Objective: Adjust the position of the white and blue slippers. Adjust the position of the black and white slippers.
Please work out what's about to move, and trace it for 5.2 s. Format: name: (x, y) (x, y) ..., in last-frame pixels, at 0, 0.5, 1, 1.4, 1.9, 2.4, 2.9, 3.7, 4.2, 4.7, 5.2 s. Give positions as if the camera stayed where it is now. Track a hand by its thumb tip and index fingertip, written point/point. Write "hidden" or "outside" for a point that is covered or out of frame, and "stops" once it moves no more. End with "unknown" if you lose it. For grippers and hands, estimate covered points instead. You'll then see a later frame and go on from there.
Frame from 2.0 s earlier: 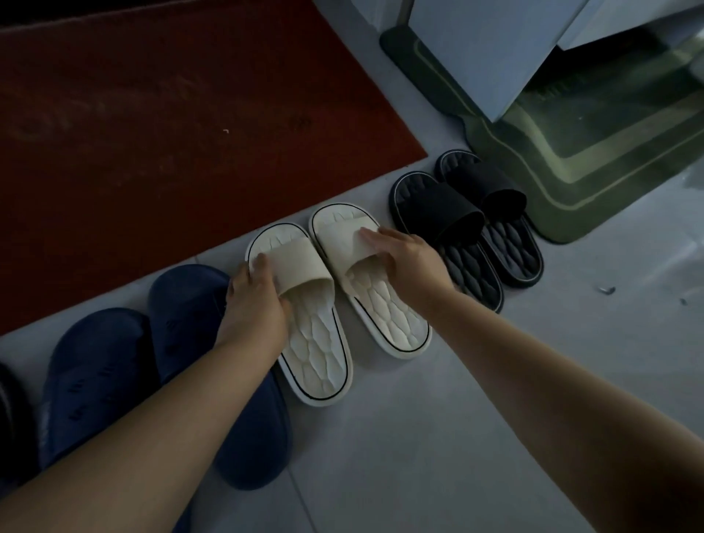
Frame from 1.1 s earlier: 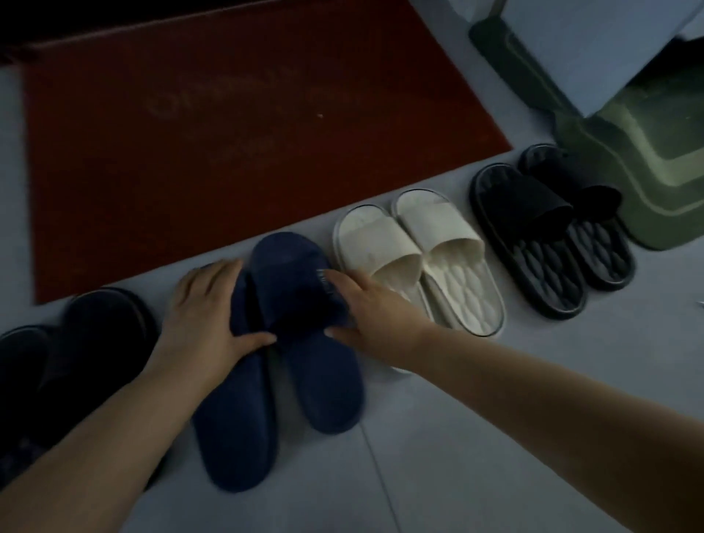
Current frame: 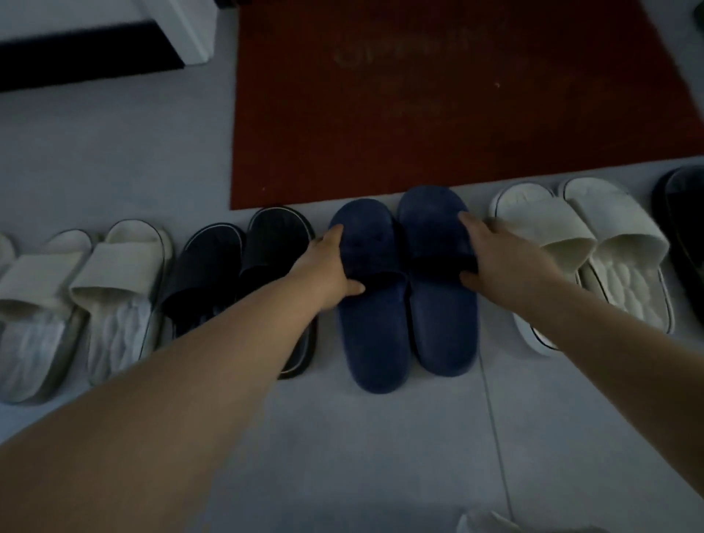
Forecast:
navy blue slipper, left foot: (371, 292) (359, 276) (359, 276) (359, 276) (359, 276) (359, 276) hidden hidden hidden hidden hidden
navy blue slipper, right foot: (440, 279) (424, 266) (424, 266) (424, 266) (424, 266) (424, 266) hidden hidden hidden hidden hidden
black quilted slipper, left foot: (204, 275) (223, 311) (214, 302) (192, 303) stops
black quilted slipper, right foot: (277, 264) (300, 291) (289, 290) (280, 262) stops
off-white quilted slipper, right foot: (123, 299) (123, 299) (123, 299) (123, 299) (107, 303) (107, 306) (103, 302) stops
left hand: (365, 284)/(340, 219) (168, 310)/(175, 252) (178, 277)/(176, 236) (90, 270)/(97, 220) (22, 294)/(25, 260) (34, 294)/(25, 253) outside outside outside outside outside
right hand: (463, 270)/(459, 212) (277, 299)/(290, 245) (294, 281)/(286, 244) (180, 290)/(180, 237) (124, 293)/(98, 256) (115, 287)/(104, 259) outside outside outside outside outside

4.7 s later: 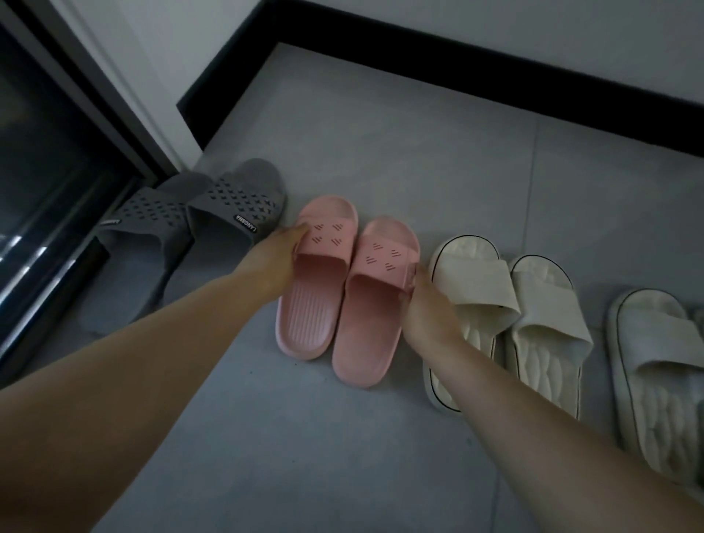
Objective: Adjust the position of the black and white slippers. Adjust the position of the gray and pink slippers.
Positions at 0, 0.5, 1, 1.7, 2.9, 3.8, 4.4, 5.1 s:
white quilted slipper, left foot: (468, 302) (468, 302) (468, 302) (468, 302) (468, 302) (468, 302) (477, 326) (473, 321)
white quilted slipper, right foot: (548, 333) (548, 333) (548, 333) (548, 333) (548, 333) (548, 333) (553, 354) (556, 345)
pink slipper, left foot: (317, 277) (299, 272) (299, 272) (299, 272) (313, 275) (321, 277) (337, 246) (337, 246)
pink slipper, right foot: (375, 301) (351, 284) (351, 284) (351, 284) (372, 298) (382, 301) (382, 312) (382, 312)
gray perforated slipper, left foot: (141, 251) (163, 200) (144, 223) (152, 215) (151, 245) (151, 245) (151, 245) hidden
gray perforated slipper, right foot: (225, 229) (225, 229) (221, 257) (217, 267) (220, 241) (220, 241) (220, 241) hidden
left hand: (297, 248)/(306, 221) (163, 209)/(153, 192) (163, 252)/(167, 239) (162, 241)/(172, 229) (289, 250)/(299, 219) (301, 262)/(308, 245) (471, 304)/(475, 275) (666, 321)/(660, 268)
right hand: (404, 287)/(407, 265) (276, 258)/(283, 204) (247, 243)/(231, 196) (230, 258)/(247, 210) (401, 287)/(405, 248) (403, 318)/(416, 268) (603, 350)/(591, 313) outside

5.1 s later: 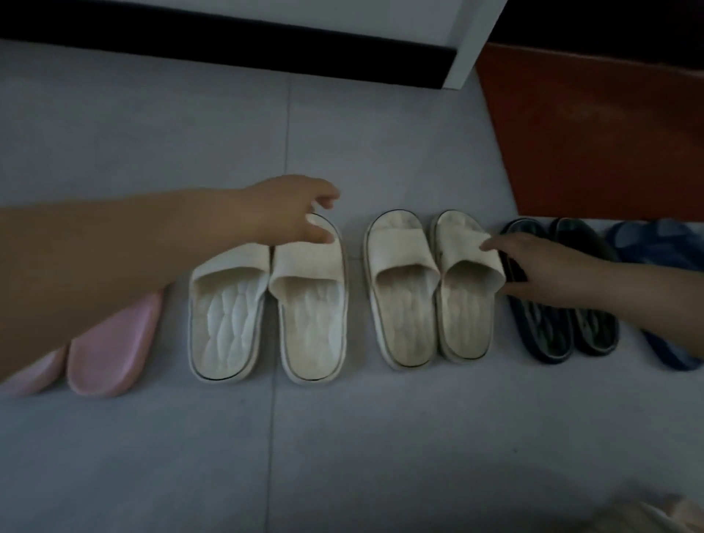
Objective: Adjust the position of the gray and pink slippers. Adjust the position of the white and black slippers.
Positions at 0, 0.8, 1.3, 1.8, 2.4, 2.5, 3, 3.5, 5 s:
navy blue slipper, left foot: (644, 253) (644, 253) (644, 253) (644, 253) (644, 253) (644, 253) (659, 293) (673, 299) (664, 289)
navy blue slipper, right foot: (684, 247) (684, 247) (684, 247) (684, 247) (684, 247) (684, 247) (691, 288) outside (685, 292)
black quilted slipper, left foot: (537, 297) (537, 297) (537, 297) (527, 295) (532, 295) (542, 294) (534, 273) stops
off-white quilted slipper, left foot: (401, 288) (393, 292) (371, 276) stops
off-white quilted slipper, right foot: (466, 286) (470, 285) (486, 272) stops
left hand: (337, 237)/(338, 192) (412, 279)/(383, 232) (496, 280)/(502, 241) (528, 278)/(509, 229) (555, 281)/(530, 231) (576, 279)/(553, 225) (664, 295)/(661, 251) (695, 280)/(664, 239) outside
right hand: (497, 290)/(478, 246) (490, 286)/(470, 228) (583, 288)/(570, 228) (564, 285)/(547, 235) (622, 278)/(619, 232) (664, 266)/(665, 232) outside/(688, 234) outside outside

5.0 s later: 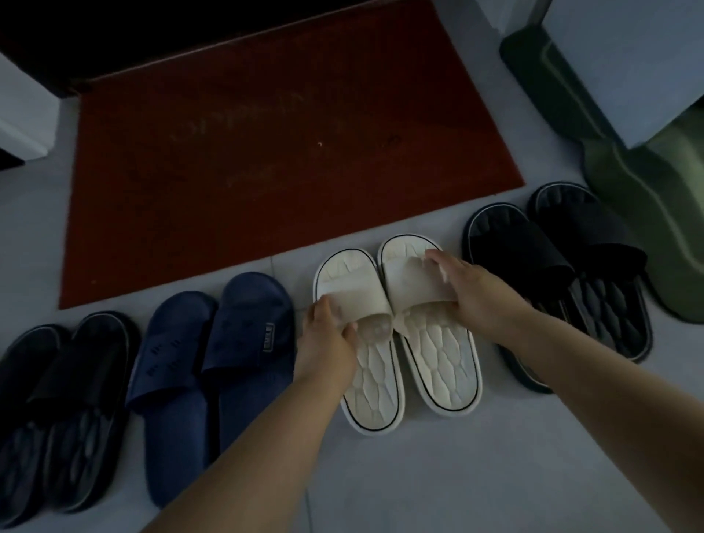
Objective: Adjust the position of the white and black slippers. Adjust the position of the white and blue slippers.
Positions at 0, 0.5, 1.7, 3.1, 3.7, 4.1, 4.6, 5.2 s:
white quilted slipper, left foot: (361, 339) (346, 316) stops
white quilted slipper, right foot: (431, 323) (417, 302) stops
navy blue slipper, right foot: (253, 357) (253, 357) (253, 357) (253, 357) (258, 373) (256, 379) (250, 383) (159, 437)
black quilted slipper, right foot: (594, 269) (594, 274) (604, 269) (558, 293) stops
left hand: (349, 317)/(328, 291) (428, 304)/(402, 251) (435, 321)/(424, 268) (270, 342)/(257, 279) (139, 389)/(137, 349) (147, 388)/(138, 350) (148, 386)/(143, 354) outside
right hand: (432, 299)/(426, 244) (557, 288)/(576, 204) (576, 279)/(653, 250) (376, 340)/(368, 287) (278, 360)/(264, 303) (280, 366)/(266, 309) (279, 372)/(267, 309) (111, 434)/(77, 363)

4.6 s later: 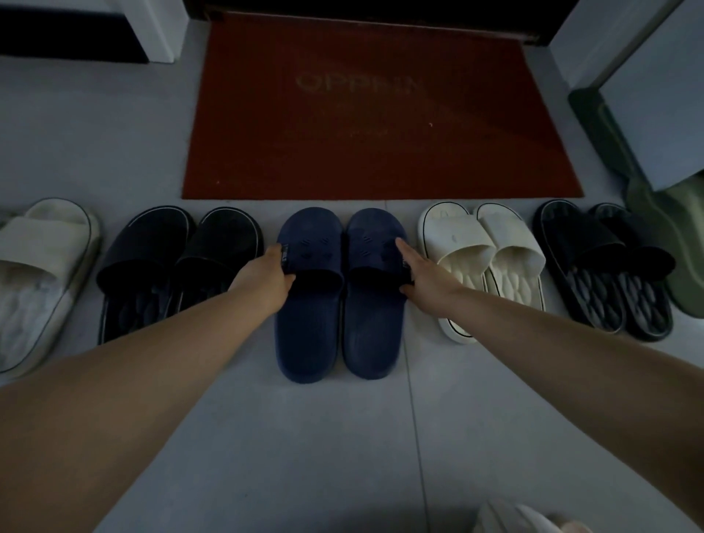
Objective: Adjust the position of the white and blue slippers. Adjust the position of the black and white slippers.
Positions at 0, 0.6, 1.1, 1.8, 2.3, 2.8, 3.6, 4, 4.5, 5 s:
navy blue slipper, right foot: (374, 292) (356, 291) (356, 291) (356, 291) (373, 294) (367, 254) (367, 254) (367, 254) (367, 254) hidden
black quilted slipper, left foot: (141, 273) (141, 273) (156, 290) (155, 289) (145, 281) (139, 275) stops
black quilted slipper, right foot: (218, 258) (218, 258) (219, 283) (217, 274) stops
off-white quilted slipper, right foot: (40, 280) (40, 280) (40, 280) (40, 280) (40, 280) (40, 280) (53, 290) (55, 287) (40, 286) outside
left hand: (292, 273)/(282, 248) (173, 248)/(158, 204) (134, 287)/(107, 245) (153, 280)/(119, 233) (194, 271)/(151, 217) outside outside outside outside outside
right hand: (401, 287)/(398, 235) (297, 289)/(272, 227) (247, 274)/(230, 233) (334, 283)/(329, 209) (331, 283)/(324, 217) (86, 350)/(48, 249) (66, 273)/(50, 221) (65, 272)/(58, 223) (43, 275)/(49, 219) outside

